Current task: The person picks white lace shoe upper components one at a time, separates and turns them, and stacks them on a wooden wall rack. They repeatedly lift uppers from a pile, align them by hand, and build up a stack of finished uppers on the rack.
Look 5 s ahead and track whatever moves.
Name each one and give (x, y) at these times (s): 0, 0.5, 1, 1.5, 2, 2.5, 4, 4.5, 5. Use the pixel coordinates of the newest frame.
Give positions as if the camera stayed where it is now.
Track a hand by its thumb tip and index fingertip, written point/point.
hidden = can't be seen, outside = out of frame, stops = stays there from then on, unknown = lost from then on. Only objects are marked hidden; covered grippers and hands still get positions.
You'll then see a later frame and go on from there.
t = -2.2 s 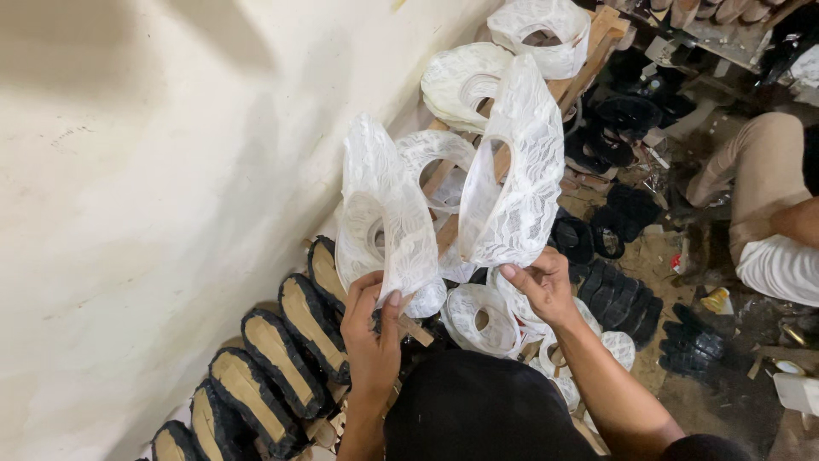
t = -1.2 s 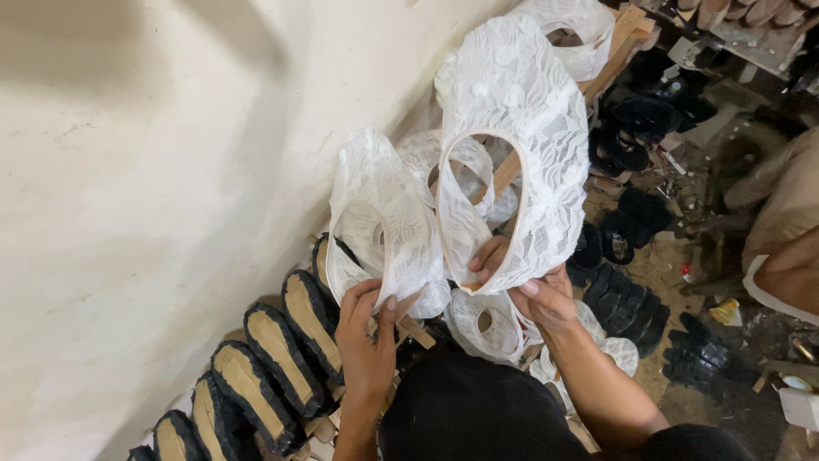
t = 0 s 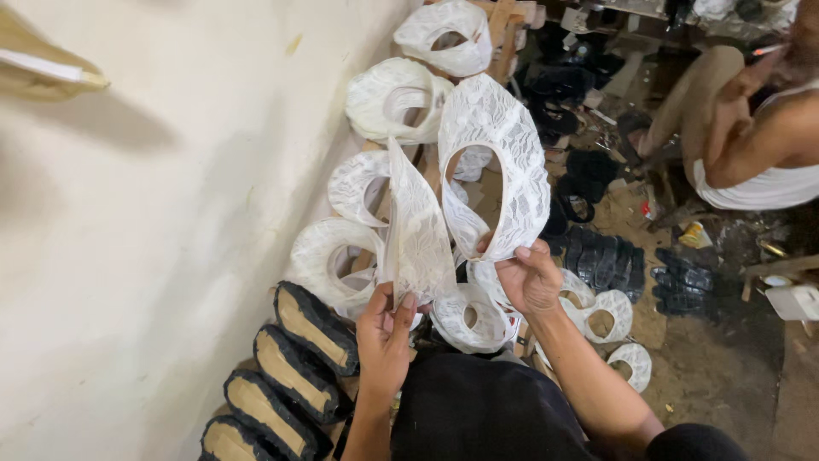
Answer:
white lace shoe upper: (496, 160) (584, 173) (580, 183) (584, 201) (572, 245) (565, 233) (353, 173) (345, 165) (371, 84)
white lace shoe upper: (417, 230) (497, 229) (507, 221) (427, 206) (417, 205) (412, 209) (304, 301) stops
left hand: (411, 298)/(418, 284) (476, 294)/(481, 285) (491, 303)/(490, 293) (422, 265)/(421, 253) (365, 235)/(375, 220) (359, 234)/(369, 219) (291, 367)/(301, 346) stops
right hand: (525, 254)/(500, 232) (563, 275)/(547, 254) (563, 279)/(552, 261) (580, 265)/(571, 246) (571, 259)/(572, 239) (565, 257)/(565, 237) (416, 205)/(403, 199) (417, 203)/(399, 196) (426, 126)/(411, 122)

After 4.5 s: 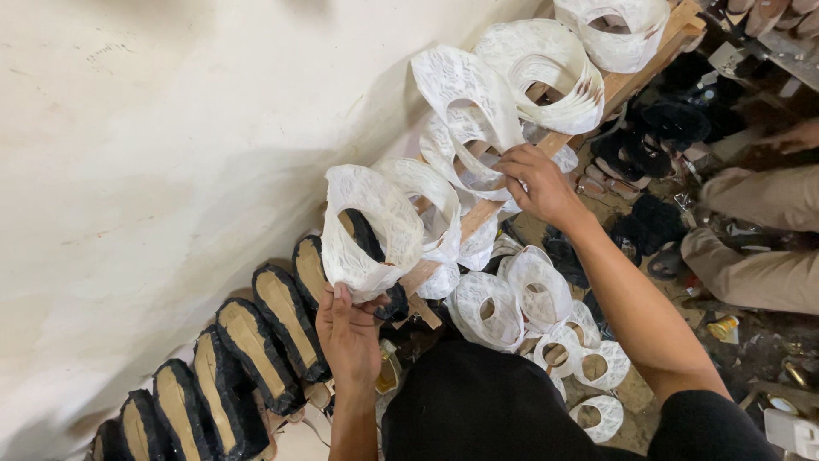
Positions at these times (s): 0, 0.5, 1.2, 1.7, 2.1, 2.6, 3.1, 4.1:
white lace shoe upper: (468, 113) (525, 38) (545, 50) hidden hidden hidden hidden hidden
white lace shoe upper: (372, 232) (369, 236) (416, 213) (587, 209) (534, 224) (617, 235) (532, 235) (594, 233)
left hand: (337, 288)/(354, 273) (334, 292)/(348, 276) (388, 274)/(399, 265) (474, 255)/(479, 233) (465, 243)/(462, 209) (544, 310)/(549, 283) (512, 241)/(513, 218) (511, 276)/(498, 237)
right hand: (510, 182)/(496, 168) (551, 108)/(538, 96) (500, 218)/(486, 197) (568, 284)/(558, 267) (650, 302)/(621, 277) (618, 297)/(611, 258) (626, 274)/(599, 262) (606, 304)/(601, 274)

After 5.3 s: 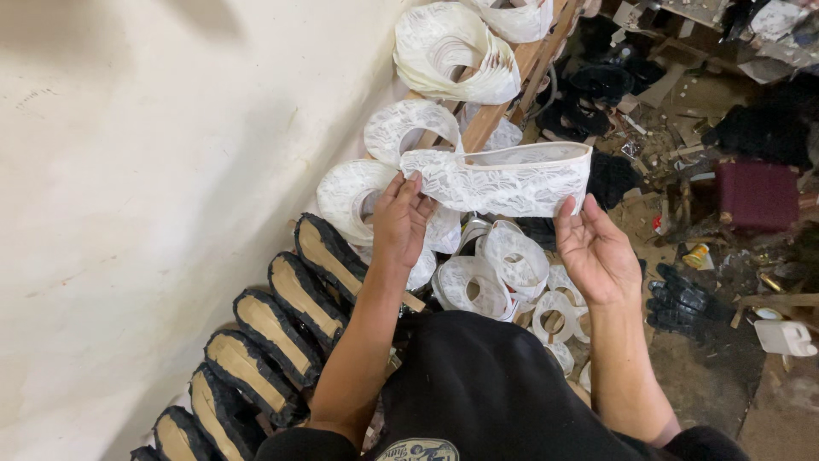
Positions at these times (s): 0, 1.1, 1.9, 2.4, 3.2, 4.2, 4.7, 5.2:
white lace shoe upper: (499, 182) (410, 130) stops
thick stack of white lace uppers: (454, 54) (454, 54) (464, 18) (393, 107) (406, 121) (450, 116) (446, 43) (457, 56)
left hand: (415, 180)/(417, 170) (424, 259)/(418, 239) (420, 255)/(421, 238) (389, 196)/(368, 158) (405, 206)/(380, 175) (435, 221)/(403, 182) (411, 256)/(389, 229) (421, 242)/(400, 207)
right hand: (593, 200)/(578, 189) (452, 156)/(445, 145) (520, 34)/(524, 22) (476, 152)/(478, 116) (457, 233)/(462, 183) (464, 209)/(459, 181) (479, 76)/(455, 44) (450, 183)/(437, 142)

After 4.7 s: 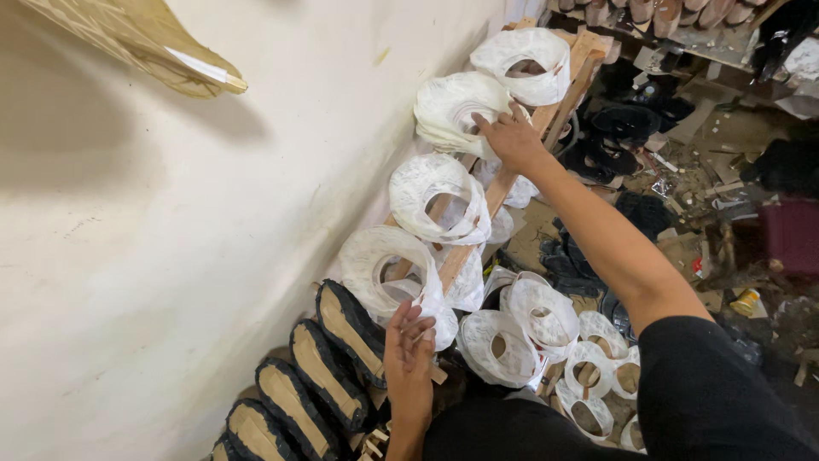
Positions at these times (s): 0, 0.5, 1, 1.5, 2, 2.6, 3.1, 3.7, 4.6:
white lace upper with brown tab: hidden hidden hidden (461, 276) (480, 264) (505, 262) (564, 281) (675, 387) (732, 367)
white lace upper with brown tab: hidden hidden hidden hidden hidden (494, 262) (541, 249) (530, 296) (429, 360)
left hand: (430, 333)/(408, 302) (441, 310)/(420, 276) (439, 316)/(424, 284) (494, 419)/(490, 387) (466, 362)/(456, 335) (466, 318)/(428, 302) (526, 337)/(523, 305) (511, 288)/(517, 283) (397, 304)/(419, 291)
right hand: (497, 141)/(472, 113) (471, 250)/(456, 211) (481, 239)/(476, 198) (464, 279)/(500, 271) (484, 281)/(507, 265) (520, 275)/(548, 259) (563, 323)/(594, 302) (699, 394)/(711, 367) outside

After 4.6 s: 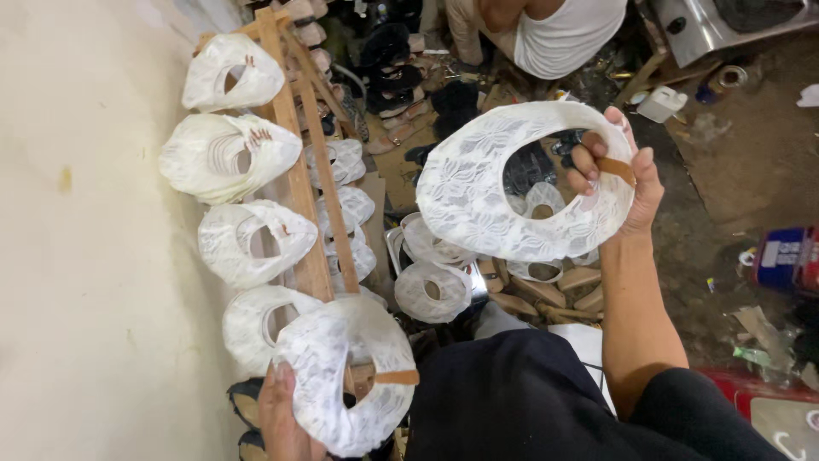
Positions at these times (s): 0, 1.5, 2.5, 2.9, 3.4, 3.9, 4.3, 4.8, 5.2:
white lace upper with brown tab: (518, 183) (328, 266) (301, 59) (190, 106) (185, 163) (203, 166) stops
white lace upper with brown tab: (346, 374) (407, 335) (382, 401) (375, 406) (350, 411) (303, 365) (296, 326) (290, 333) (257, 258)
left hand: (274, 363)/(293, 331) (365, 313)/(386, 296) (335, 417)/(346, 391) (324, 432)/(334, 398) (285, 451)/(302, 405) (226, 417)/(227, 387) (217, 373)/(225, 372) (213, 393)/(210, 386) (215, 429)/(200, 412)
right hand: (662, 152)/(615, 130) (433, 258)/(409, 239) (209, 83)/(193, 60) (187, 148)/(155, 140) (232, 182)/(219, 167) (386, 330)/(359, 340) (405, 294)/(368, 302) (383, 293)/(348, 302) (353, 263)/(325, 274)

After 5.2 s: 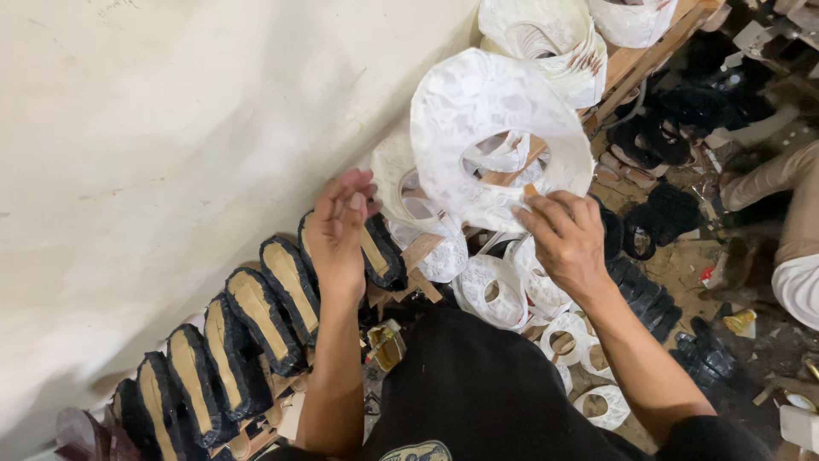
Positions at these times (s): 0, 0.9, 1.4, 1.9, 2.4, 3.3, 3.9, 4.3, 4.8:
white lace upper with brown tab: (499, 138) (464, 173) (458, 164) (561, 60) (590, 12) (584, 32) (695, 139) (739, 151) (783, 163)
left hand: (359, 197)/(361, 176) (409, 200)/(416, 201) (404, 198)/(411, 202) (471, 293)/(482, 280) (480, 348)/(487, 353) (471, 335)/(472, 337) (476, 336)/(475, 332) (487, 338)/(487, 335) (468, 258)/(470, 230)
right hand: (538, 224)/(519, 207) (536, 195)/(517, 187) (534, 200)/(510, 185) (561, 165)/(552, 136) (547, 76)/(544, 60) (524, 76)/(529, 53) (575, 54)/(609, 6) (781, 104)/(789, 93) (743, 85)/(740, 88)

